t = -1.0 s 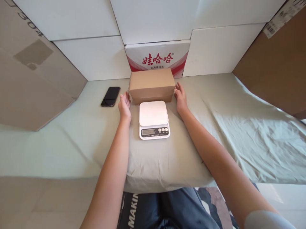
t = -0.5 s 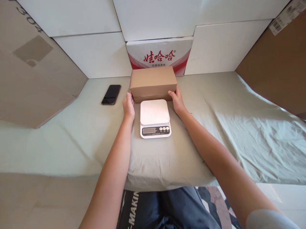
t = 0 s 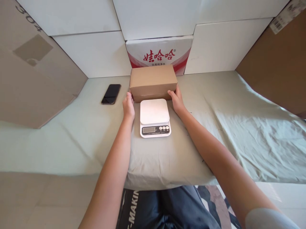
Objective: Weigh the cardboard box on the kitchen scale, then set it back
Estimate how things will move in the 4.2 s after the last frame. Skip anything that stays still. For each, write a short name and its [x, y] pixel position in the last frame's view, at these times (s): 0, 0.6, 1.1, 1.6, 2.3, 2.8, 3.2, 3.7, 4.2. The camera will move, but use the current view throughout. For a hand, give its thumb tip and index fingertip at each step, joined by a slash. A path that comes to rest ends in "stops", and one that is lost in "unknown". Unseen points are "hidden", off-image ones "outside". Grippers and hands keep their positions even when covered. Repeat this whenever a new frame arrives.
small brown cardboard box: [153, 83] [154, 82] [157, 88] [157, 98] stops
left hand: [126, 89]/[133, 88] [127, 90]/[134, 88] [121, 110]/[130, 100] [123, 121]/[129, 109] [106, 107]/[116, 97] [124, 116]/[133, 110] [118, 116]/[125, 105] [117, 118]/[125, 108] [121, 119]/[129, 110]
right hand: [168, 90]/[168, 82] [167, 89]/[168, 80] [176, 100]/[184, 80] [177, 108]/[183, 90] [197, 100]/[196, 89] [183, 109]/[183, 91] [196, 103]/[195, 88] [193, 108]/[189, 95] [185, 111]/[181, 97]

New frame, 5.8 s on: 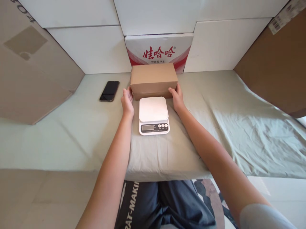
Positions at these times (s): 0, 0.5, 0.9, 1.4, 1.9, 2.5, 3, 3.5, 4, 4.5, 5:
small brown cardboard box: [154, 81] [152, 71] [155, 94] [155, 96] [155, 96] [155, 96] [155, 96] [153, 70] [152, 81] [151, 81] [152, 73]
left hand: [122, 87]/[131, 85] [117, 89]/[128, 84] [118, 118]/[128, 108] [106, 114]/[116, 101] [106, 107]/[115, 99] [116, 116]/[126, 107] [117, 116]/[128, 108] [120, 86]/[131, 83] [123, 86]/[133, 85] [118, 87]/[129, 85] [117, 86]/[127, 81]
right hand: [169, 87]/[169, 80] [169, 86]/[174, 71] unknown

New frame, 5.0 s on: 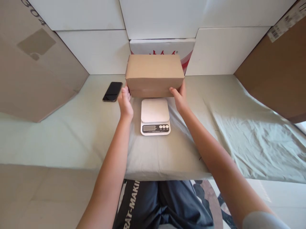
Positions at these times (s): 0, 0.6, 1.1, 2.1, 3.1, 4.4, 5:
small brown cardboard box: [155, 76] [160, 98] stops
left hand: [122, 87]/[131, 83] [121, 122]/[131, 110] [120, 120]/[130, 109] [111, 108]/[120, 100] [110, 109]/[120, 100] [112, 109]/[122, 101] [113, 111]/[123, 102]
right hand: [170, 88]/[175, 75] [175, 112]/[185, 92] [173, 112]/[181, 94] [191, 103]/[194, 94] [191, 103]/[190, 95] [190, 103]/[189, 97] [189, 105]/[187, 98]

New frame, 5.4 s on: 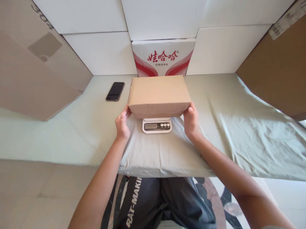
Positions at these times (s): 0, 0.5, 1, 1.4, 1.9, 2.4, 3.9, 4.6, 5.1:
small brown cardboard box: [159, 97] [160, 79] [157, 78] [157, 82] [157, 82] [157, 82] [157, 82] [161, 88] [161, 95]
left hand: [120, 113]/[130, 105] [121, 98]/[133, 91] [131, 86]/[138, 84] [128, 86]/[137, 84] [112, 89]/[123, 85] [114, 89]/[126, 85] [128, 86]/[137, 85] [122, 112]/[132, 100] [125, 115]/[133, 105]
right hand: [187, 107]/[182, 97] [185, 94]/[183, 80] [174, 84]/[174, 77] [174, 85]/[173, 79] [195, 83]/[196, 80] [191, 84]/[191, 81] unknown

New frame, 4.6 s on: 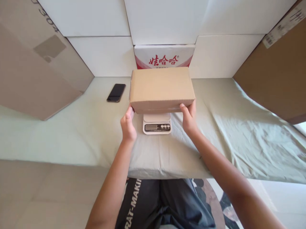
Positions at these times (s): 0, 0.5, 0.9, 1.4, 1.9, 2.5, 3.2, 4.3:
small brown cardboard box: [162, 90] [161, 97] [161, 98] [161, 98] [161, 98] [161, 98] [162, 98] [159, 84]
left hand: [124, 112]/[133, 101] [127, 116]/[135, 106] [127, 116]/[134, 106] [97, 118]/[113, 103] [100, 117]/[117, 103] [101, 117]/[118, 104] [124, 115]/[134, 105] [134, 89]/[142, 90]
right hand: [181, 103]/[186, 87] [181, 108]/[185, 93] [180, 108]/[183, 94] [215, 99]/[218, 88] [204, 100]/[204, 92] [205, 100]/[203, 92] [189, 105]/[180, 100] [176, 89]/[174, 82]

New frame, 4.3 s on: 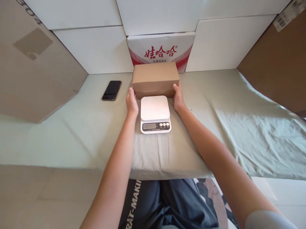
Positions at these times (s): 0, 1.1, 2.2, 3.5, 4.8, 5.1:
small brown cardboard box: [156, 80] [156, 80] [155, 78] [159, 94] [159, 94] [158, 80]
left hand: [128, 85]/[139, 86] [123, 89]/[132, 86] [127, 87]/[134, 85] [119, 120]/[127, 107] [124, 115]/[131, 104] [121, 98]/[130, 90]
right hand: [174, 83]/[173, 76] [178, 86]/[174, 80] [174, 86]/[170, 78] [189, 111]/[189, 95] [183, 107]/[179, 95] [180, 93]/[180, 78]

